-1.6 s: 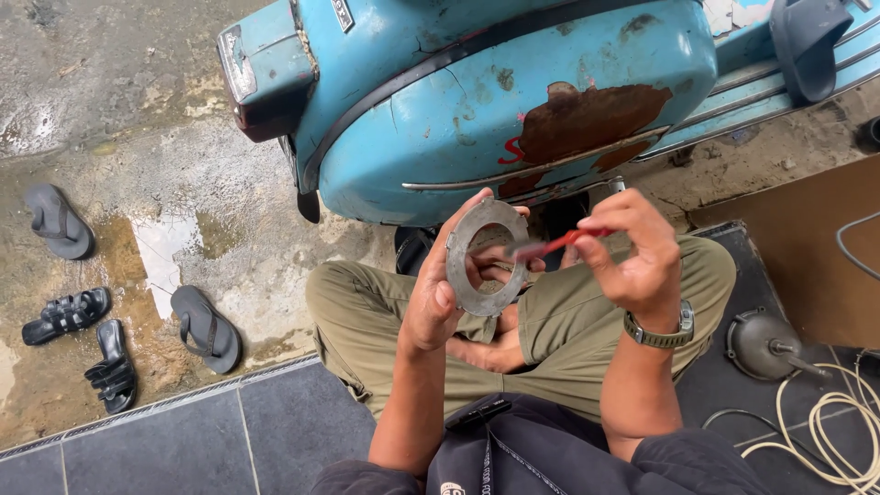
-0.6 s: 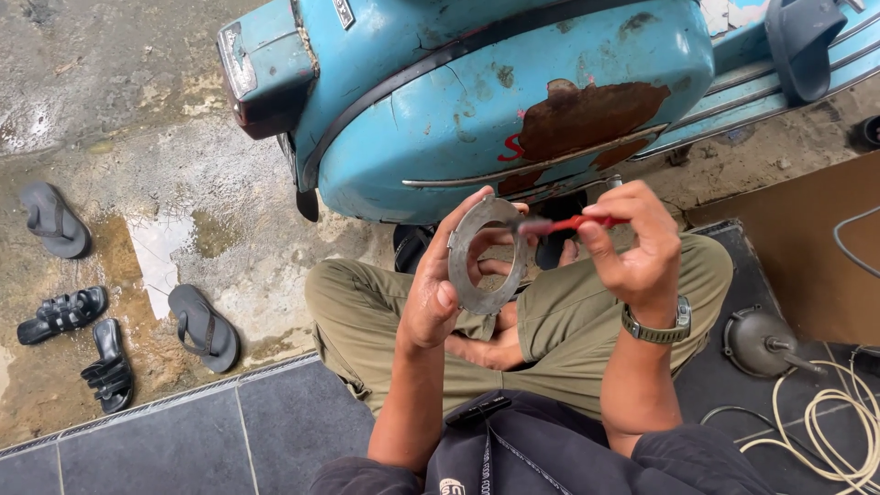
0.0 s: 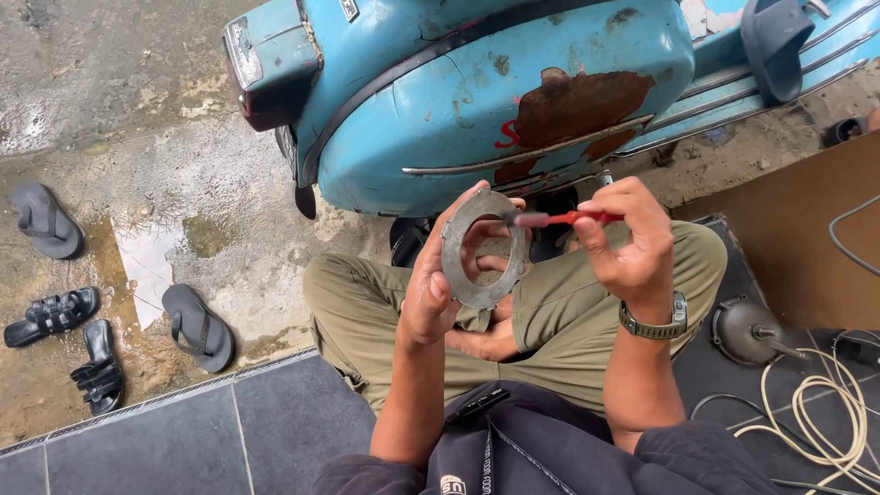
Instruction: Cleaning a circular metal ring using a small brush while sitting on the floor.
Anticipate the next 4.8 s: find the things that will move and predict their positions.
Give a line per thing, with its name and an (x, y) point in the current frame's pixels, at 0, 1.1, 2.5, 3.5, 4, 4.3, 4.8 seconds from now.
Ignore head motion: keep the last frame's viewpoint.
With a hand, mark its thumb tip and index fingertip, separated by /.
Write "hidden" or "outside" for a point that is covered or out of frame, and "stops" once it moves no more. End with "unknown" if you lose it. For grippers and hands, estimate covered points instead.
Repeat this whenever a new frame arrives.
flat gray metal ring: (484, 249) (488, 249) (488, 195) stops
small red brush: (565, 219) (558, 238) (550, 201) (550, 199) (554, 193) (554, 202) (548, 188)
left hand: (435, 284)/(480, 180) (441, 288)/(486, 180) (445, 220)/(483, 136) (447, 226)/(486, 131) (447, 230)/(483, 133) (446, 229)/(484, 136) (442, 224)/(479, 131)
right hand: (576, 220)/(577, 208) (568, 242)/(564, 222) (560, 201)/(552, 191) (561, 202)/(557, 188) (565, 195)/(557, 183) (559, 203)/(554, 192) (560, 189)/(551, 182)

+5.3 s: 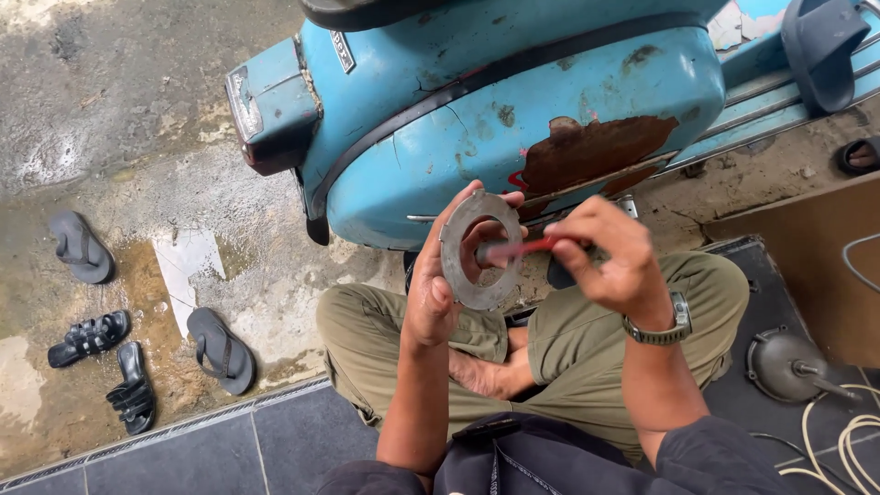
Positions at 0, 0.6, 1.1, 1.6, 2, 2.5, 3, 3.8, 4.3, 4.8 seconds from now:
flat gray metal ring: (481, 250) (491, 206) (473, 180) (474, 227) (462, 240) (445, 245) (483, 235) (499, 242) (508, 246) (519, 244)
small red brush: (540, 245) (569, 203) (577, 181) (563, 232) (542, 255) (523, 252) (561, 253) (585, 240) (584, 254) (583, 265)
left hand: (436, 289)/(472, 180) (436, 234)/(490, 133) (412, 210)/(466, 96) (416, 260)/(474, 150) (395, 274)/(457, 161) (363, 271)/(468, 187) (396, 249)/(514, 193) (411, 266)/(522, 194) (438, 275)/(505, 170) (450, 270)/(523, 176)
right hand: (554, 245)/(547, 234) (581, 202)/(579, 192) (592, 187)/(599, 176) (570, 237)/(579, 225) (550, 253)/(550, 240) (529, 248)/(531, 238) (569, 248)/(572, 240) (601, 240)/(600, 232) (596, 249)/(596, 237) (593, 261)/(594, 247)

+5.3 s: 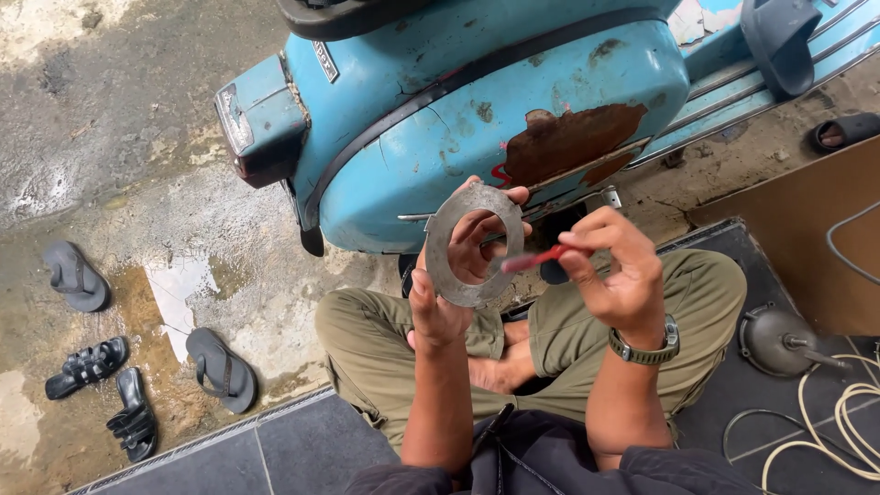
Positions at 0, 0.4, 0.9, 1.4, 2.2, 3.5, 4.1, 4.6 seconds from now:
flat gray metal ring: (474, 245) (477, 245) (477, 246) (472, 245) (474, 242) (435, 236) (415, 240) (420, 241)
small red brush: (547, 254) (556, 242) (549, 251) (540, 256) (541, 258) (496, 44) hidden hidden
left hand: (400, 276)/(491, 195) (392, 271)/(497, 197) (398, 276)/(490, 189) (393, 274)/(494, 204) (400, 267)/(480, 179) (381, 267)/(425, 175) (358, 275)/(399, 180) (358, 276)/(406, 180)
right hand: (556, 252)/(557, 238) (569, 238)/(568, 230) (557, 247)/(558, 233) (547, 255)/(549, 240) (547, 256)/(548, 242) (512, 8)/(540, 25) unknown

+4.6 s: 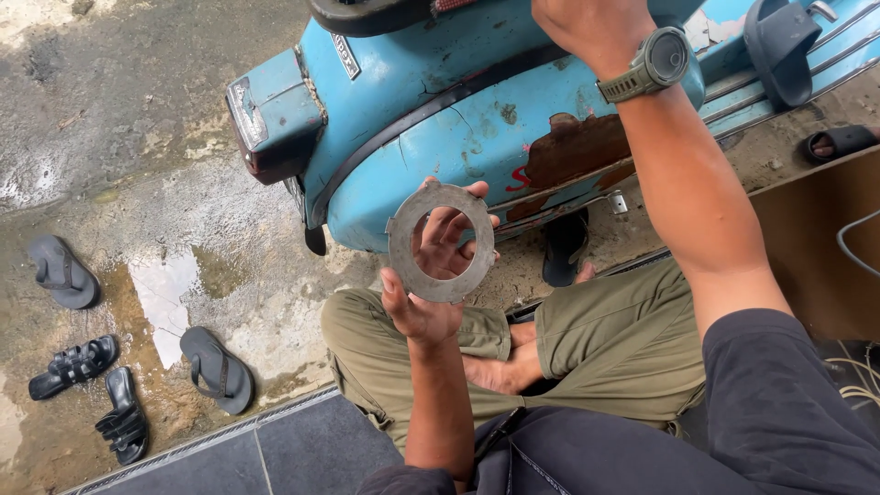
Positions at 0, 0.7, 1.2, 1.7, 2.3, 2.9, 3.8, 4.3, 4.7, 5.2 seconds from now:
flat gray metal ring: (441, 242) (460, 232) (494, 229) (493, 230) (514, 248) (518, 257) (524, 266) stops
small red brush: hidden (570, 145) (561, 233) (578, 232) (574, 235) (574, 236) (581, 237) (571, 247) (577, 241) (570, 250)
left hand: (379, 276)/(428, 179) (406, 257)/(453, 174) (436, 244)/(503, 180) (436, 248)/(504, 179) (470, 281)/(497, 192) (485, 296)/(501, 203) (497, 312)/(509, 215) stops

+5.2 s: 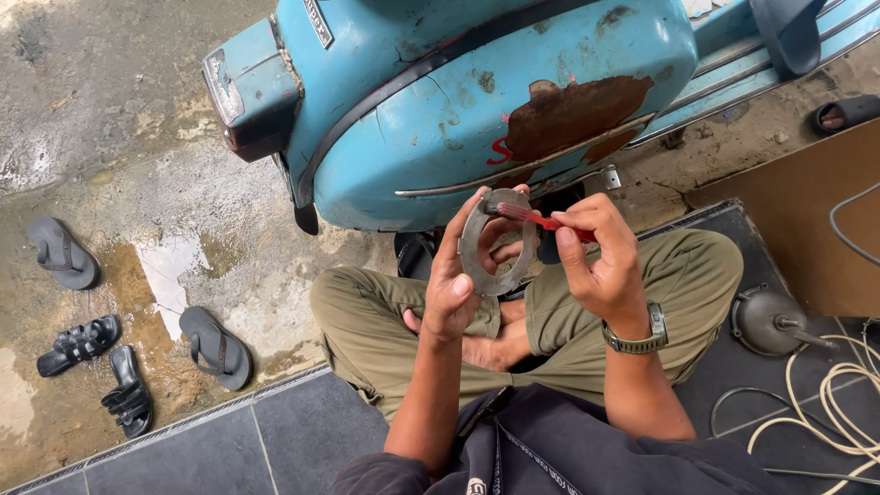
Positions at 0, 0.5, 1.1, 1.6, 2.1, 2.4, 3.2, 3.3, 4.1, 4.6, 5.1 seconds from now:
small red brush: (546, 223) (558, 208) (558, 209) (550, 222) (556, 214) (557, 213) (549, 224) (543, 230) (556, 216) (550, 226) (546, 229)
left hand: (468, 286)/(483, 187) (470, 290)/(484, 190) (468, 292)/(482, 193) (472, 290)/(488, 190) (468, 294)/(484, 195) (468, 296)/(482, 198) (473, 294)/(488, 195) (473, 296)/(489, 197) (478, 299)/(484, 201) stops

